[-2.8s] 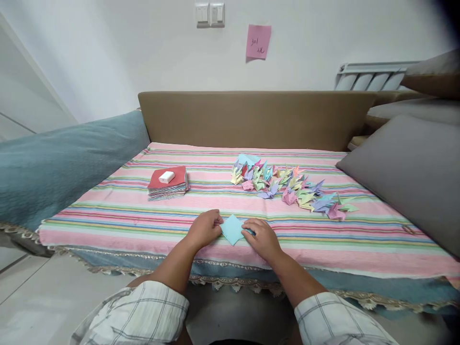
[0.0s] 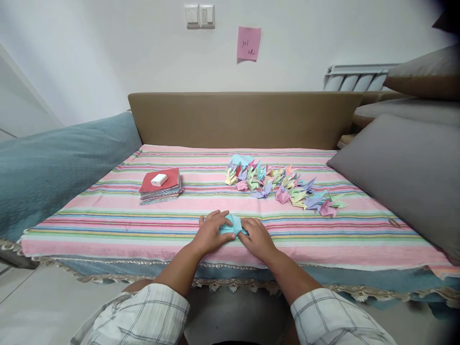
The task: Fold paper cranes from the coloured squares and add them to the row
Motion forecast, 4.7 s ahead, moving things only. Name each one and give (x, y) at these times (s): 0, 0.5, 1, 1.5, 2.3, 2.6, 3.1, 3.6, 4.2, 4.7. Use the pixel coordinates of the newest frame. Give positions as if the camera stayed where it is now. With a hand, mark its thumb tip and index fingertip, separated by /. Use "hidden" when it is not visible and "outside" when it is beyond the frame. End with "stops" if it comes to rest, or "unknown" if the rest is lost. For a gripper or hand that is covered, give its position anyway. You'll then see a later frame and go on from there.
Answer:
left hand: (235, 237)/(233, 225) (235, 235)/(237, 228) (239, 235)/(238, 231) (238, 234)/(235, 235) (232, 236)/(231, 228) (233, 235)/(232, 228) (230, 237)/(227, 224) (229, 237)/(228, 226) (231, 237)/(228, 233) (226, 243)/(222, 234)
right hand: (240, 232)/(236, 227) (242, 231)/(237, 228) (251, 217)/(246, 216) (244, 224)/(243, 219) (240, 232)/(236, 229) stops

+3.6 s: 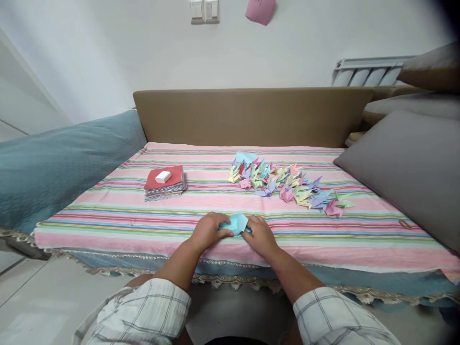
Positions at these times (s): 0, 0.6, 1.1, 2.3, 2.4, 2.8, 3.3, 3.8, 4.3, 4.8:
left hand: (232, 235)/(231, 223) (234, 234)/(230, 230) (228, 240)/(225, 231) (237, 243)/(235, 224) (238, 243)/(236, 223) (240, 237)/(241, 227) (244, 237)/(243, 229) (245, 237)/(242, 228) (245, 235)/(242, 226) (242, 231)/(243, 225)
right hand: (243, 230)/(239, 226) (242, 229)/(238, 227) (241, 229)/(238, 227) (241, 232)/(240, 229) (241, 232)/(240, 228) (245, 231)/(238, 221) (247, 219)/(248, 216) (246, 223)/(245, 217) stops

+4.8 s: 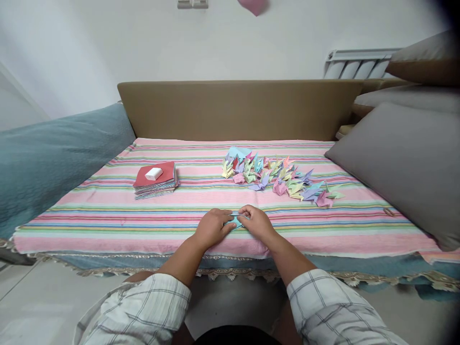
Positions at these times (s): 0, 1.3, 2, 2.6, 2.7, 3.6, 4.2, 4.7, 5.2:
left hand: (236, 226)/(236, 220) (233, 227)/(228, 228) (234, 227)/(234, 222) (232, 223)/(236, 221) (232, 223)/(236, 220) (233, 225)/(238, 223) stops
right hand: (239, 217)/(238, 214) (241, 223)/(241, 224) (243, 220)/(243, 217) (247, 220)/(241, 218) (247, 220)/(241, 218) (251, 221)/(244, 221) (254, 223)/(248, 218) (250, 224)/(245, 220) (247, 222)/(248, 226)

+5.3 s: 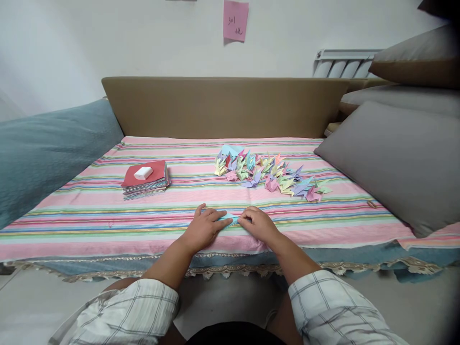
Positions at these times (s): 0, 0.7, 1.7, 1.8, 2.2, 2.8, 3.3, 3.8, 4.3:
left hand: (222, 226)/(233, 222) (222, 228)/(233, 224) (224, 225)/(230, 216) (223, 225)/(232, 218) (226, 226)/(231, 224) (235, 245)/(238, 220) stops

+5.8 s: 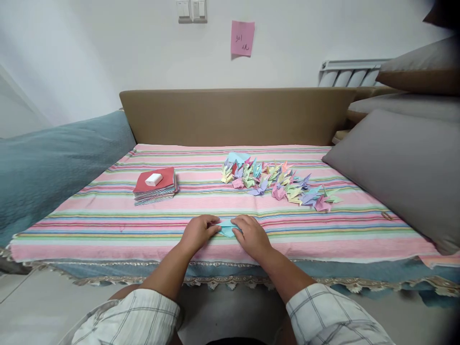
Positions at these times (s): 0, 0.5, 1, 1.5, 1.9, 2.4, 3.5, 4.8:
left hand: (220, 226)/(221, 221) (215, 223)/(220, 222) (221, 234)/(224, 229) (218, 234)/(217, 234) (217, 228)/(218, 223) (216, 227)/(220, 225) (202, 225)/(209, 224) (224, 248)/(234, 223)

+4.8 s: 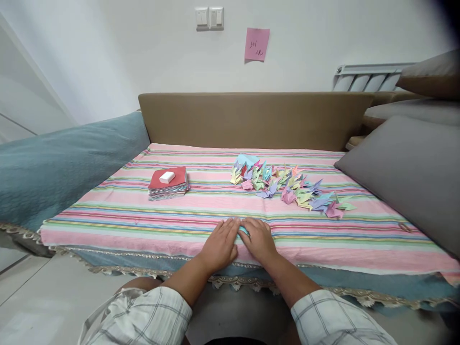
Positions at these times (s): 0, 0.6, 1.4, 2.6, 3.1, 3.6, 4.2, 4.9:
left hand: (232, 247)/(243, 223) (238, 248)/(243, 227) (239, 247)/(246, 230) (237, 247)/(244, 228) (240, 249)/(243, 227) (231, 249)/(234, 220) (228, 254)/(238, 231) (226, 254)/(241, 235)
right hand: (240, 231)/(239, 225) (253, 227)/(253, 230) (262, 228)/(257, 224) (249, 237)/(246, 222) (239, 252)/(239, 226) (239, 256)/(235, 233) (240, 256)/(235, 232) (254, 245)/(253, 231)

